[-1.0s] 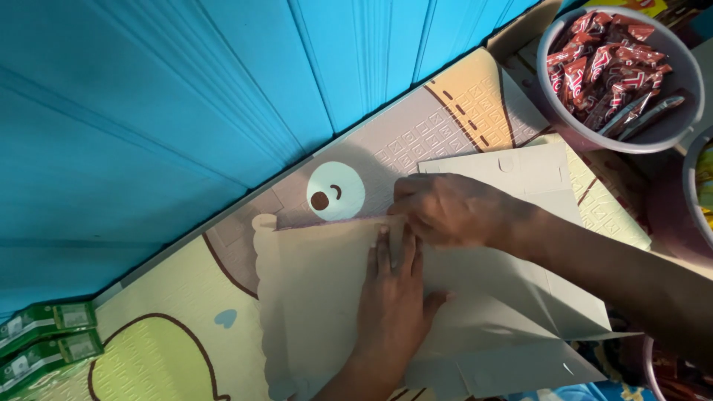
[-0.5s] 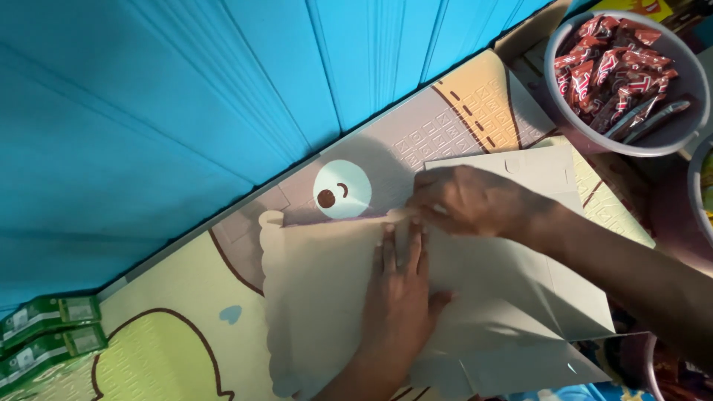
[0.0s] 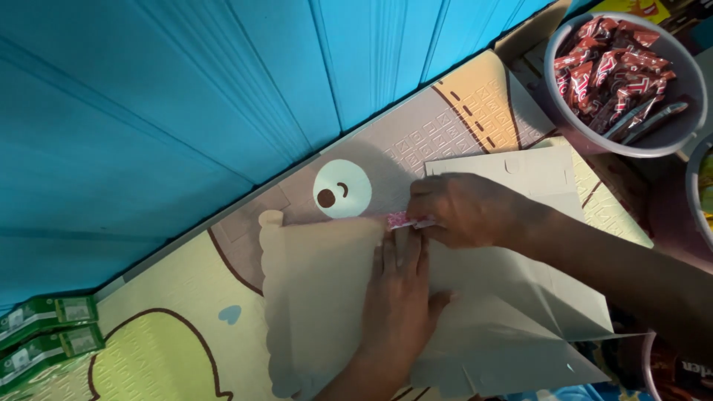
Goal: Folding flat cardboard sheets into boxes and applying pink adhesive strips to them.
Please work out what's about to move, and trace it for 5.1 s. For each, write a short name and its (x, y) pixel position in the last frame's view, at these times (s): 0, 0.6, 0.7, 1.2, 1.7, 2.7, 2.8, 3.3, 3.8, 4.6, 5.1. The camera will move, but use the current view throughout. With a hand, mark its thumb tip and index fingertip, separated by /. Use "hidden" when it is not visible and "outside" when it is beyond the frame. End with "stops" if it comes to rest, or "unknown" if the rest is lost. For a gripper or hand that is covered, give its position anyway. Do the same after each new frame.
flat cardboard box blank with pink printed side: (435, 278) (440, 286) (446, 283) (569, 217) (502, 246) (397, 305) (393, 306) stops
left hand: (448, 295)/(421, 237) (520, 354)/(493, 282) (537, 376)/(513, 298) outside/(524, 340) outside/(510, 333) (458, 342)/(448, 280) (454, 342)/(443, 281) (445, 335)/(442, 282) (443, 331)/(441, 280) (448, 332)/(444, 279) (447, 331)/(447, 279)
right hand: (429, 228)/(418, 221) (474, 211)/(467, 203) (497, 208)/(495, 196) (698, 163)/outside (601, 270)/(587, 265) outside/(475, 352) (502, 393)/(486, 349) (487, 369)/(483, 320) (486, 364)/(482, 328) (489, 369)/(479, 346) (487, 367)/(467, 336)

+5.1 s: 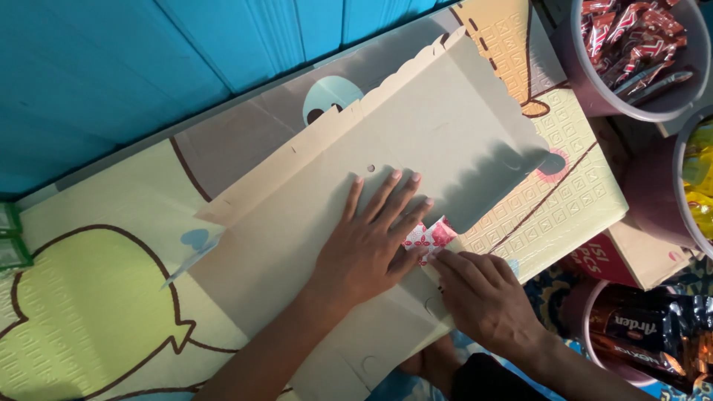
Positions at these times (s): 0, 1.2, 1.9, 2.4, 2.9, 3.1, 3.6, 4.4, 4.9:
left hand: (419, 253)/(427, 202) (421, 251)/(427, 203) (431, 268)/(424, 193) (407, 234)/(416, 191) (406, 235)/(416, 195) (409, 234)/(419, 193) (408, 233)/(419, 193) (408, 235)/(418, 193) (410, 246)/(417, 203)
right hand: (448, 290)/(435, 261) (448, 293)/(435, 259) (443, 292)/(432, 252) (451, 349)/(452, 284) (427, 329)/(430, 260) (444, 349)/(451, 284) (435, 340)/(439, 276) (441, 349)/(442, 290) (417, 329)/(418, 253)

